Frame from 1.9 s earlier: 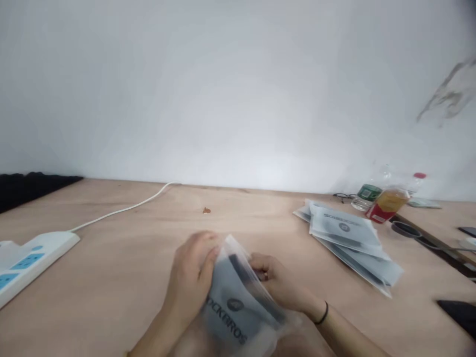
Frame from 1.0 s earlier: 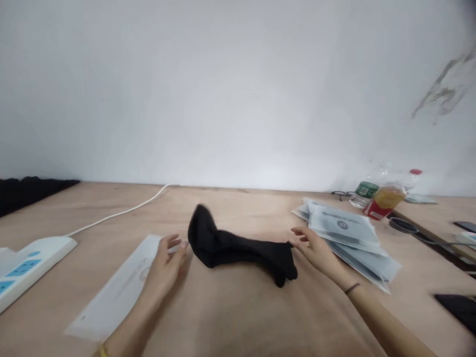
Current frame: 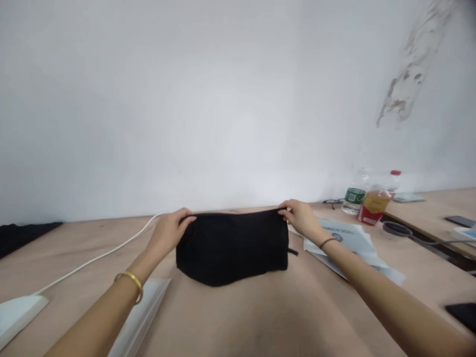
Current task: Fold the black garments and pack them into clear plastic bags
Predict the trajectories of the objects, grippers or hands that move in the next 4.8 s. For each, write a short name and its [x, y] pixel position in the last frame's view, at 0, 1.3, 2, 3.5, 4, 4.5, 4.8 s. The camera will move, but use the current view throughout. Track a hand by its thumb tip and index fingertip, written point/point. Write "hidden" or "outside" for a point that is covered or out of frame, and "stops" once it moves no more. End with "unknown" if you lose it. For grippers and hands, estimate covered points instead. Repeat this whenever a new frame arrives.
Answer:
black garment: [233, 246] [237, 256] stops
clear plastic zip bag: [342, 237] [329, 355] outside [104, 348] stops
black garment: [342, 239] outside outside [249, 333] [232, 316] outside [231, 229]
left hand: [193, 217]/[195, 220] [213, 338]/[218, 332] [201, 317]/[196, 333] [182, 320]/[180, 301] outside/[201, 351] outside/[167, 336] [171, 198]/[176, 198]
right hand: [282, 210]/[278, 213] [297, 312]/[296, 309] [248, 325]/[258, 339] [287, 309]/[285, 295] [297, 302]/[295, 284] [323, 304]/[302, 289] [299, 187]/[298, 188]

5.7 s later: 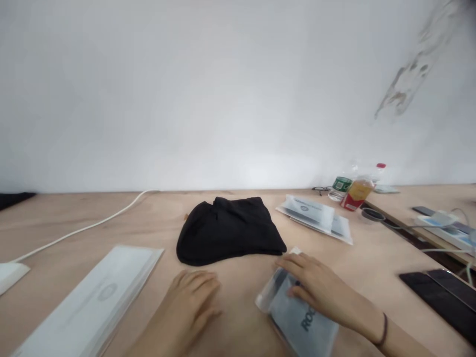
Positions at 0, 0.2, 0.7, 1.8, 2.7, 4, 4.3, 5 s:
clear plastic zip bag: [301, 315] [301, 333] [235, 341] [215, 324] [80, 299] stops
black garment: [303, 317] [300, 338] [237, 345] [227, 318] [233, 301] [229, 298] [244, 323] [231, 226]
left hand: [213, 304]/[221, 285] [225, 315]/[229, 297] [226, 290]/[226, 311] [213, 261]/[213, 278] [190, 285]/[184, 304] [180, 324]/[192, 316] unknown
right hand: [291, 293]/[274, 270] [274, 328]/[270, 299] [232, 288]/[256, 300] [230, 320]/[221, 297] [244, 264]/[234, 255] [295, 331]/[289, 321] [315, 262]/[310, 261] [297, 229]/[294, 220]

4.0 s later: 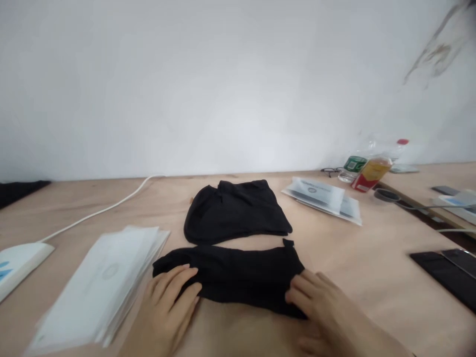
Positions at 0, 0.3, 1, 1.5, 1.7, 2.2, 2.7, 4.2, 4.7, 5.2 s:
black garment: [234, 276] [249, 298] [235, 209] stops
clear plastic zip bag: [348, 209] [348, 209] [348, 209] [344, 205] [342, 201] [238, 300] [207, 290] [169, 266] [93, 285] [93, 285]
black garment: hidden hidden hidden hidden hidden [247, 303] [216, 291] [251, 243] [262, 284] [236, 286]
right hand: [298, 304]/[292, 296] [322, 243]/[317, 243] [302, 211]/[300, 202] [331, 209]/[335, 218] [343, 203]/[347, 208] [233, 262]/[231, 252] [238, 265]/[243, 267] [258, 222]/[253, 214] [268, 229]/[249, 244] [300, 251]/[295, 249]

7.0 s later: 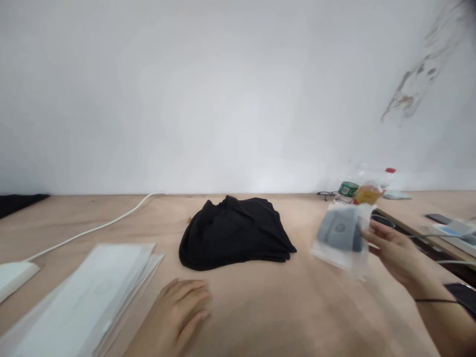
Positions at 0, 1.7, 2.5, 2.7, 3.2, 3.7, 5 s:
clear plastic zip bag: [342, 236] hidden [79, 300] stops
black garment: [342, 232] [260, 271] [224, 318] [232, 305] [240, 262] [235, 231] [229, 218]
right hand: [357, 226]/[349, 218] [271, 250]/[262, 241] [288, 287]/[285, 286] [285, 300]/[283, 283] [294, 195]/[295, 196] [281, 253]/[275, 233] [275, 234]/[271, 239]

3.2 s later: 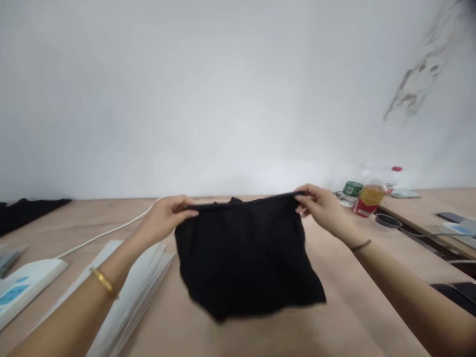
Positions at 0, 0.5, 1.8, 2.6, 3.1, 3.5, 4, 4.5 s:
black garment: [245, 256] [240, 231] [235, 219] [238, 300] [244, 299] [244, 295] [242, 302] [242, 298]
left hand: [198, 212]/[196, 214] [203, 256]/[217, 241] [199, 240]/[207, 242] [196, 254]/[202, 252] [218, 242]/[218, 239] [221, 245]/[223, 240] [223, 254]/[219, 248] [214, 323]/[218, 309]
right hand: [295, 195]/[297, 196] [286, 251]/[279, 232] [279, 233]/[276, 237] [261, 277]/[255, 256] [271, 241]/[265, 231] [276, 241]/[270, 235] [276, 252]/[271, 250] [307, 294]/[299, 302]

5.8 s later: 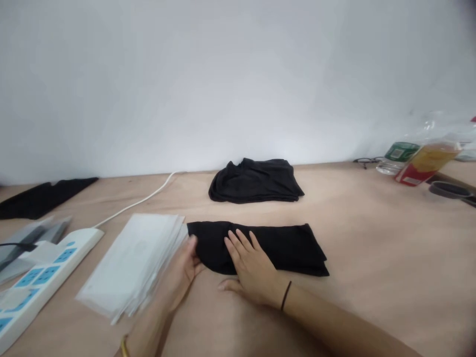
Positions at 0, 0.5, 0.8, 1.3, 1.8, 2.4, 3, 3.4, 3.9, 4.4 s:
clear plastic zip bag: [132, 262] [132, 262] [132, 262] [132, 262] [131, 257] [130, 254] [236, 250] [234, 247] [242, 246] [244, 256]
black garment: [257, 247] [274, 242] [269, 245] [279, 251] [292, 247] [290, 240] [277, 246] [271, 251] [245, 246] [248, 253]
left hand: [202, 239]/[207, 231] [263, 278]/[267, 253] [235, 246]/[229, 251] [318, 307]/[305, 254] [186, 243]/[184, 241] [162, 242]/[160, 249] [254, 245]/[257, 248] [258, 240]/[260, 245] [256, 271]/[259, 260] [245, 296]/[257, 313]
right hand: [219, 287]/[226, 241] [278, 260]/[275, 232] [253, 288]/[257, 243] [296, 212]/[291, 215] [289, 233]/[289, 232] [291, 225]/[290, 214] [279, 252]/[271, 230] [273, 272]/[263, 249] [277, 257]/[278, 249] [270, 280]/[276, 289]

